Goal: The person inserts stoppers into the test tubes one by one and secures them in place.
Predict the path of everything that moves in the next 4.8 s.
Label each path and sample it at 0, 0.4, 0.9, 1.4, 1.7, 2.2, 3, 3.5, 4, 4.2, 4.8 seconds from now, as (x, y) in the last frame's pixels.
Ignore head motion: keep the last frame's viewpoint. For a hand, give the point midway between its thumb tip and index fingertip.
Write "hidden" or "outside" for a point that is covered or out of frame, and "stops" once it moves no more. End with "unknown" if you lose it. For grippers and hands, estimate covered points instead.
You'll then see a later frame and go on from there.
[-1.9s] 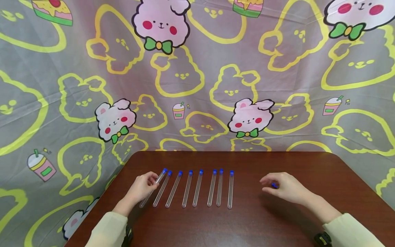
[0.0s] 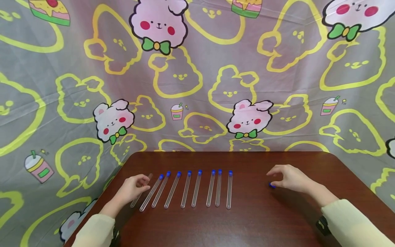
clear test tube: (141, 191) (141, 191) (141, 191) (141, 191) (141, 191) (141, 191) (141, 191) (141, 191) (141, 190) (140, 189) (143, 182)
blue stopper: (272, 185) (272, 185) (271, 185) (272, 184) (272, 182) (272, 182) (270, 188) (268, 192) (265, 193) (263, 193) (257, 185)
left hand: (148, 185) (143, 188) (138, 191) (135, 189) (135, 188) (135, 187) (135, 186) (141, 184) (144, 186) (144, 187) (145, 181)
right hand: (269, 181) (269, 184) (270, 187) (271, 188) (270, 184) (271, 185) (268, 191) (265, 195) (263, 197) (261, 196) (254, 189)

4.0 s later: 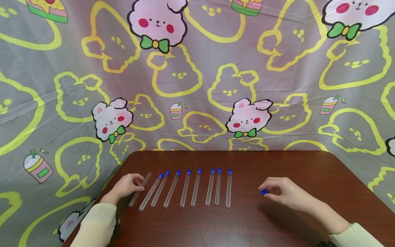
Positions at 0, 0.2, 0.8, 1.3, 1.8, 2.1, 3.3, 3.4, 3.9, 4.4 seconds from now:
clear test tube: (140, 189) (140, 189) (142, 182) (153, 176) (174, 175) (187, 178) (206, 180) (206, 180) (208, 181) (211, 178)
blue stopper: (264, 192) (263, 192) (257, 185) (248, 178) (242, 173) (240, 172) (234, 170) (234, 169) (230, 172) (233, 171)
left hand: (143, 186) (144, 186) (144, 180) (156, 175) (178, 174) (191, 177) (210, 182) (211, 182) (212, 183) (215, 179)
right hand: (262, 196) (260, 195) (254, 189) (246, 182) (241, 177) (239, 175) (234, 172) stops

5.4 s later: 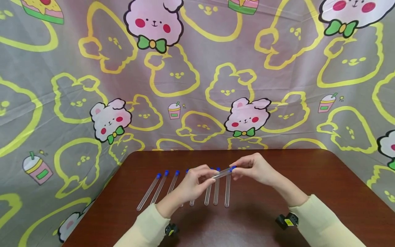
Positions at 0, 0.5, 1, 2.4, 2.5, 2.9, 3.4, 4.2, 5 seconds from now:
clear test tube: (214, 178) (210, 178) (205, 179) (171, 184) (169, 185) (162, 186) (151, 187) (139, 190) (138, 192)
blue stopper: (233, 169) (230, 171) (223, 172) (186, 171) (184, 171) (175, 172) (164, 171) (151, 171) (149, 175)
left hand: (217, 179) (214, 180) (208, 181) (175, 185) (173, 185) (164, 186) (155, 185) (143, 184) (144, 186)
right hand: (231, 172) (229, 174) (232, 178) (244, 187) (245, 187) (248, 188) (251, 187) (253, 183) (263, 185)

